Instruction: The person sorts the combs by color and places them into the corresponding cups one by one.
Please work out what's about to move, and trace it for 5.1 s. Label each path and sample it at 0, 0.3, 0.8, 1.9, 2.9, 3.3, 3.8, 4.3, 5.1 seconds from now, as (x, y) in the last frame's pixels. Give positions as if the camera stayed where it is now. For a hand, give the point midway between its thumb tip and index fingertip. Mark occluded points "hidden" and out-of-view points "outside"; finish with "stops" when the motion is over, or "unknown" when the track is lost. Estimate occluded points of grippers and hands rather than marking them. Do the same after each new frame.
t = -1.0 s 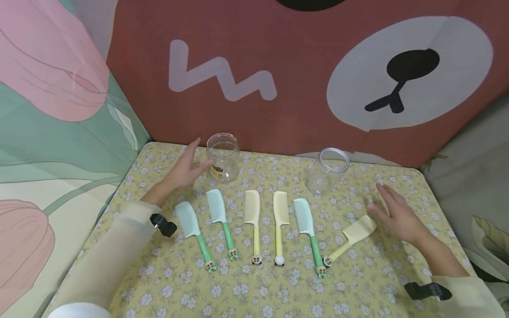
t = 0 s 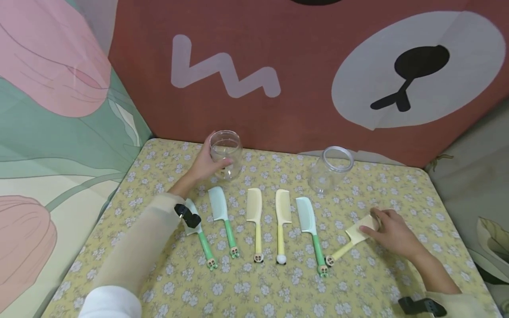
yellow panda comb: (354, 240) (354, 241) (357, 243) (362, 228) (360, 216) (363, 204) (355, 187) (342, 173) (308, 137)
right hand: (368, 220) (367, 223) (372, 226) (383, 202) (381, 184) (389, 172) (375, 156) (359, 141) (330, 98)

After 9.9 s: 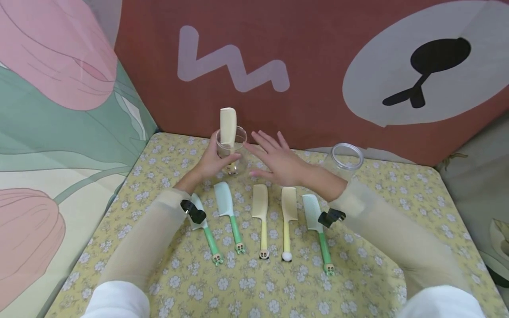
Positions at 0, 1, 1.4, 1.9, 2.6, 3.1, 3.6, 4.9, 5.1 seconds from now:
yellow panda comb: (287, 221) (287, 221) (287, 221) (289, 221) (288, 214) (288, 199) (287, 198) (298, 161) (296, 151)
right hand: (249, 159) (281, 194) (287, 197) (290, 201) (293, 188) (293, 170) (289, 165) (312, 125) (313, 113)

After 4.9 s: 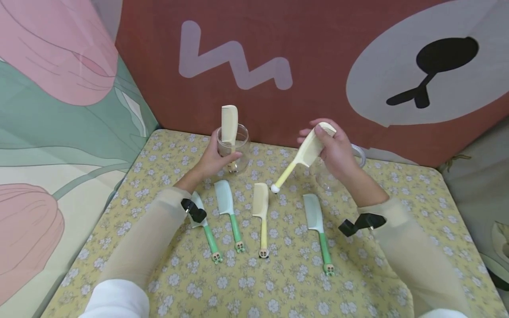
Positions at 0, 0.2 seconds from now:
yellow panda comb: (300, 160) (299, 150)
right hand: (315, 124) (316, 111)

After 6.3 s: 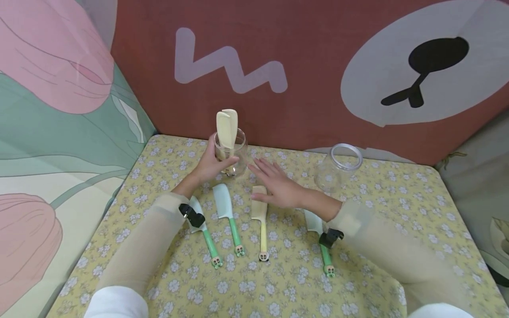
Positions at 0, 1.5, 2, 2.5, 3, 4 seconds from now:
yellow panda comb: (262, 221) (268, 218) (268, 212) (270, 209) (281, 190) (288, 145)
right hand: (251, 180) (265, 190) (262, 182) (265, 173) (282, 155) (294, 104)

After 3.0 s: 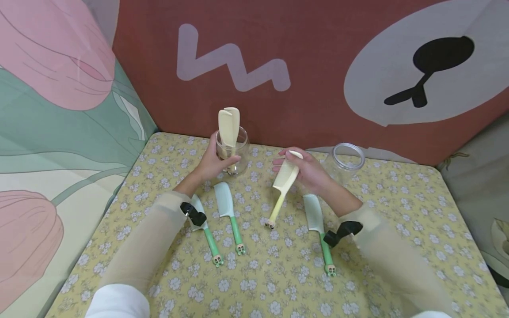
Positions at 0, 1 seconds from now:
yellow panda comb: (283, 189) (291, 144)
right hand: (284, 154) (297, 103)

